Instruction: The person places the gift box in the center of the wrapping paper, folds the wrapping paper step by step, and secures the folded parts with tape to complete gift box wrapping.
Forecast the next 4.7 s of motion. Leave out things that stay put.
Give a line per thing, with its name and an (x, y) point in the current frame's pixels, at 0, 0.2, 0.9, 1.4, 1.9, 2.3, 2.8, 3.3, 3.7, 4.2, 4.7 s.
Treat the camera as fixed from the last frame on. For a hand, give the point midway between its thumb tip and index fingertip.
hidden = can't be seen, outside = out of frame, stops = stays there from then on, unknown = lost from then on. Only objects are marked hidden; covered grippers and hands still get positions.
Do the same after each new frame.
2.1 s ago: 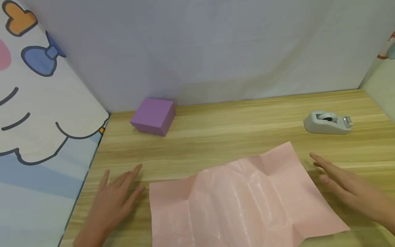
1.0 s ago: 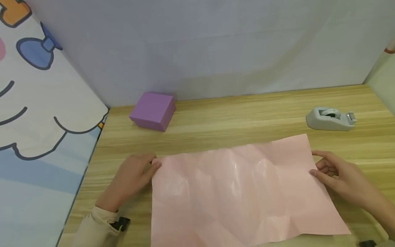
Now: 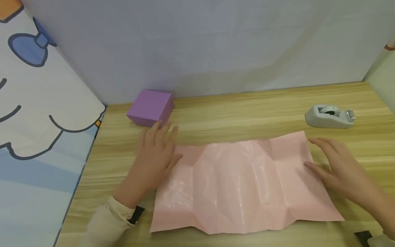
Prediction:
left hand: (178, 141) (198, 153) (209, 173) (198, 173) (198, 173) (198, 173) (205, 194) (193, 173) (160, 132) (128, 108) (135, 109)
right hand: (297, 150) (282, 150) (246, 171) (262, 167) (240, 190) (265, 191) (265, 190) (260, 184) (221, 154) (186, 123) (165, 113)

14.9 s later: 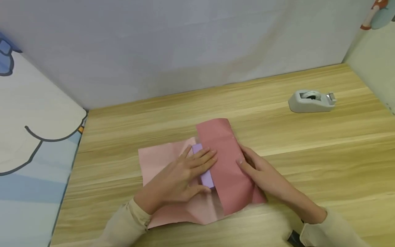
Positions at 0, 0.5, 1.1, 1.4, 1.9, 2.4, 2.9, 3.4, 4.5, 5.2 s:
left hand: (210, 171) (210, 171) (213, 172) (213, 171) (212, 174) (211, 174) (212, 174) (212, 175) (210, 174) (154, 163)
right hand: (232, 149) (234, 150) (227, 137) (232, 149) (240, 163) (232, 152) (238, 149) (235, 154) (241, 161) (226, 153)

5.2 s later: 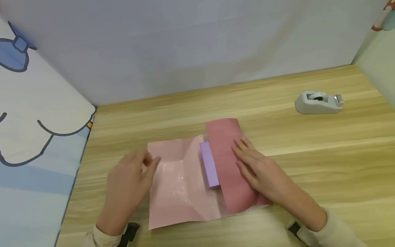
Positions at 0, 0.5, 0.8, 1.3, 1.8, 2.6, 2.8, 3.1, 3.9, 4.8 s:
pink wrapping paper: (215, 173) (215, 173) (216, 170) (226, 169) (226, 168) (226, 169) (226, 169) (226, 167) (231, 161) (231, 162)
left hand: (160, 160) (156, 181) (159, 174) (201, 158) (225, 156) (226, 159) (230, 157) (231, 157) (231, 149) (230, 145)
right hand: (231, 153) (231, 153) (231, 153) (229, 155) (230, 154) (232, 156) (235, 158) (240, 172) (241, 144) (237, 143)

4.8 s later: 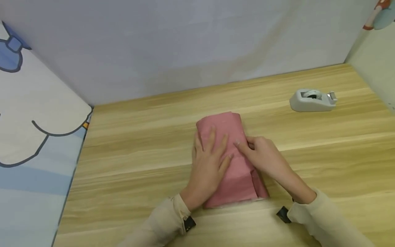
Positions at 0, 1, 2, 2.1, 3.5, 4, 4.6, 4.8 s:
left hand: (226, 143) (233, 143) stops
right hand: (233, 141) (243, 155) (255, 177) (257, 177) (229, 203) (218, 208) (226, 218) (239, 191)

